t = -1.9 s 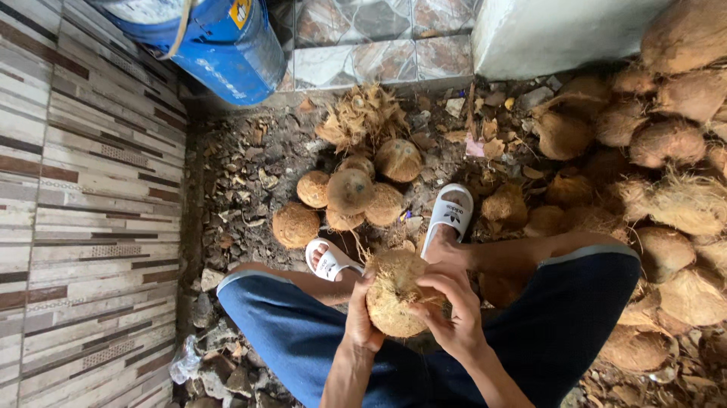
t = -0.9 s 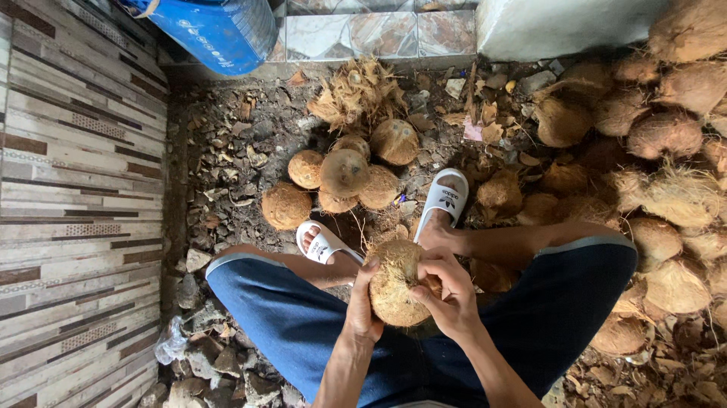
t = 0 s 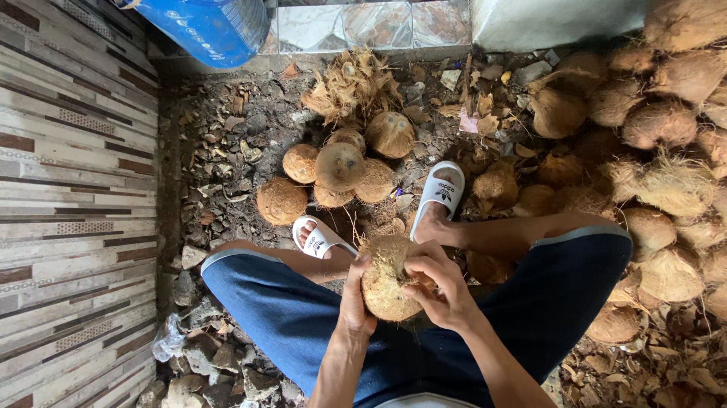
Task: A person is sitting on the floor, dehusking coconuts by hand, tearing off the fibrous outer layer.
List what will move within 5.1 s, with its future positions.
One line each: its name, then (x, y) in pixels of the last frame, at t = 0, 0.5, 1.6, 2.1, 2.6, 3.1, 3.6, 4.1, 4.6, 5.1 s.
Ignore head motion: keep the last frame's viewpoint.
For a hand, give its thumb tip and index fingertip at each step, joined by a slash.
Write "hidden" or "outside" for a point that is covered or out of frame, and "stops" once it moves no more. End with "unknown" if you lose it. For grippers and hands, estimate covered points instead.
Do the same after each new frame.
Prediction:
brown fibrous coconut: (394, 278) (395, 279) (389, 266) (399, 269) (391, 264) (393, 266) (395, 267) (412, 259) (412, 264) (410, 265)
left hand: (369, 262)/(391, 255) (372, 264)/(393, 256) (364, 261)/(380, 245) (384, 253)/(370, 253) (375, 256)/(361, 245) (376, 254)/(364, 247) (373, 259)/(361, 248) (412, 293)/(373, 242) (424, 284)/(377, 248) (421, 284)/(375, 248)
right hand: (404, 295)/(404, 278) (407, 292)/(411, 285) (418, 255)/(405, 251) (435, 246)/(419, 254) (421, 253)/(407, 259) (430, 243)/(413, 257) (421, 258)/(412, 255) (435, 268)/(423, 255) (442, 263)/(427, 261) (442, 259)/(431, 263)

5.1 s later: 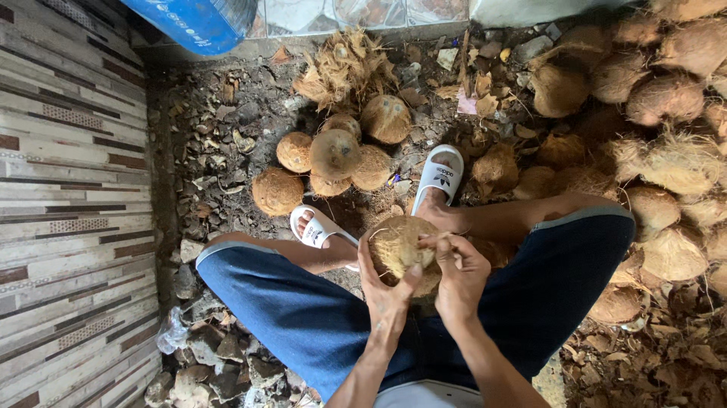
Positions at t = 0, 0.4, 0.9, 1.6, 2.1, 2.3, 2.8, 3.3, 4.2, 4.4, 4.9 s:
tuft of coconut husk fiber: hidden hidden hidden (418, 256) (425, 253) (414, 258) (441, 229) (445, 217) (484, 200) (458, 212) (454, 200)
left hand: (417, 273)/(370, 237) (404, 270)/(365, 234) (407, 272)/(365, 236) (423, 274)/(368, 235) (412, 275)/(365, 235) (412, 275)/(364, 235) (410, 275)/(363, 238) (408, 274)/(363, 237) (403, 274)/(359, 237) (402, 275)/(357, 238) (408, 279)/(363, 237)
right hand: (438, 247)/(427, 251) (413, 275)/(416, 244) (421, 260)/(418, 253) (422, 258)/(417, 247) (419, 257)/(421, 241) (419, 261)/(410, 244) (437, 242)/(427, 241) (446, 240)/(441, 250) (464, 218)/(462, 218) (446, 235)/(450, 220) (451, 215)/(448, 214)

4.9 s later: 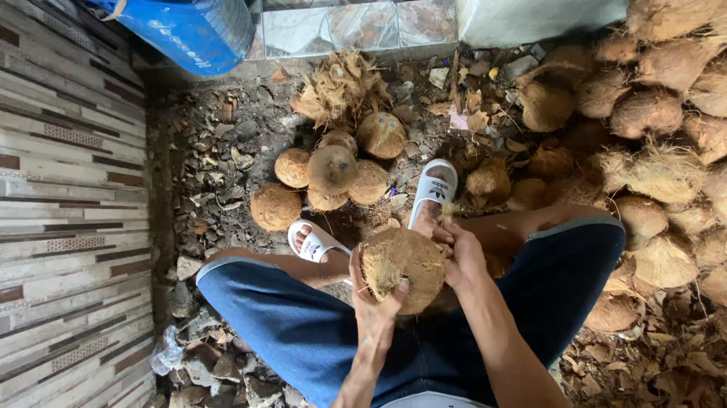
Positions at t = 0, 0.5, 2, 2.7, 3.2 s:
brown fibrous coconut: (402, 270) (398, 266) (386, 265) (380, 264) (369, 257)
tuft of coconut husk fiber: (450, 211) (469, 195) (460, 209) (468, 213) (451, 207)
left hand: (406, 288)/(361, 247) (411, 286)/(357, 249) (380, 280)/(347, 252) (364, 276)/(351, 251) (342, 270)/(347, 252)
right hand: (447, 225)/(443, 224) (457, 218)/(451, 219) (456, 229)/(447, 237) (451, 235)/(441, 242) (441, 234)/(434, 243)

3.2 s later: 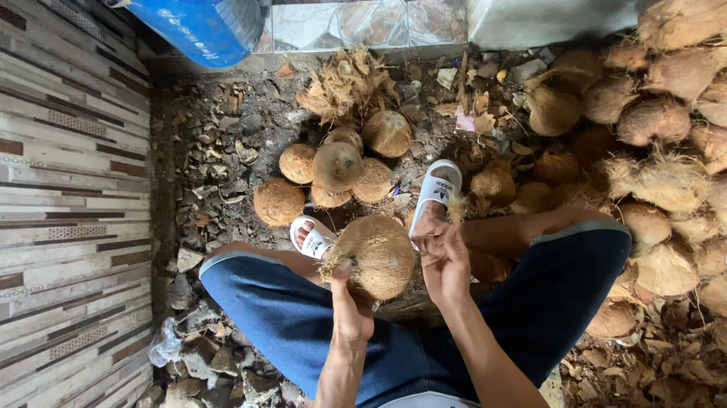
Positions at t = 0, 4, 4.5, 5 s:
brown fibrous coconut: (374, 257) (369, 216) (394, 235) (393, 268)
left hand: (346, 270)/(351, 252) (368, 223)/(337, 207) (378, 252)/(350, 202) (363, 257)/(383, 247)
right hand: (447, 236)/(439, 245) (369, 165)/(372, 143) (422, 222)/(408, 213) (424, 259)/(416, 232)

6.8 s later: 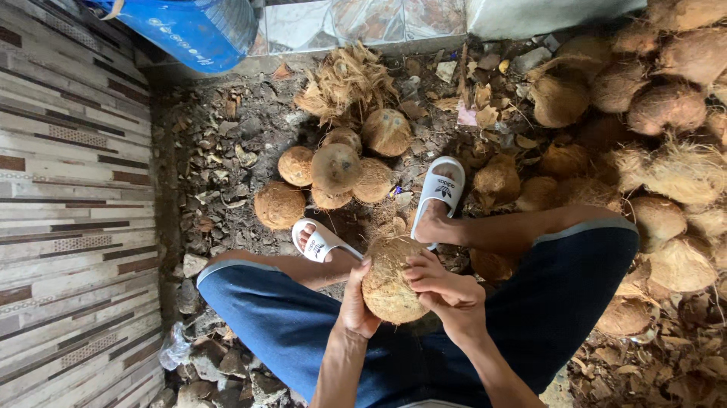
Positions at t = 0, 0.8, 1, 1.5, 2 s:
right hand: (419, 303)/(415, 291) (421, 306)/(412, 286) (421, 292)/(414, 284) (427, 276)/(414, 274) (412, 297)/(414, 274)

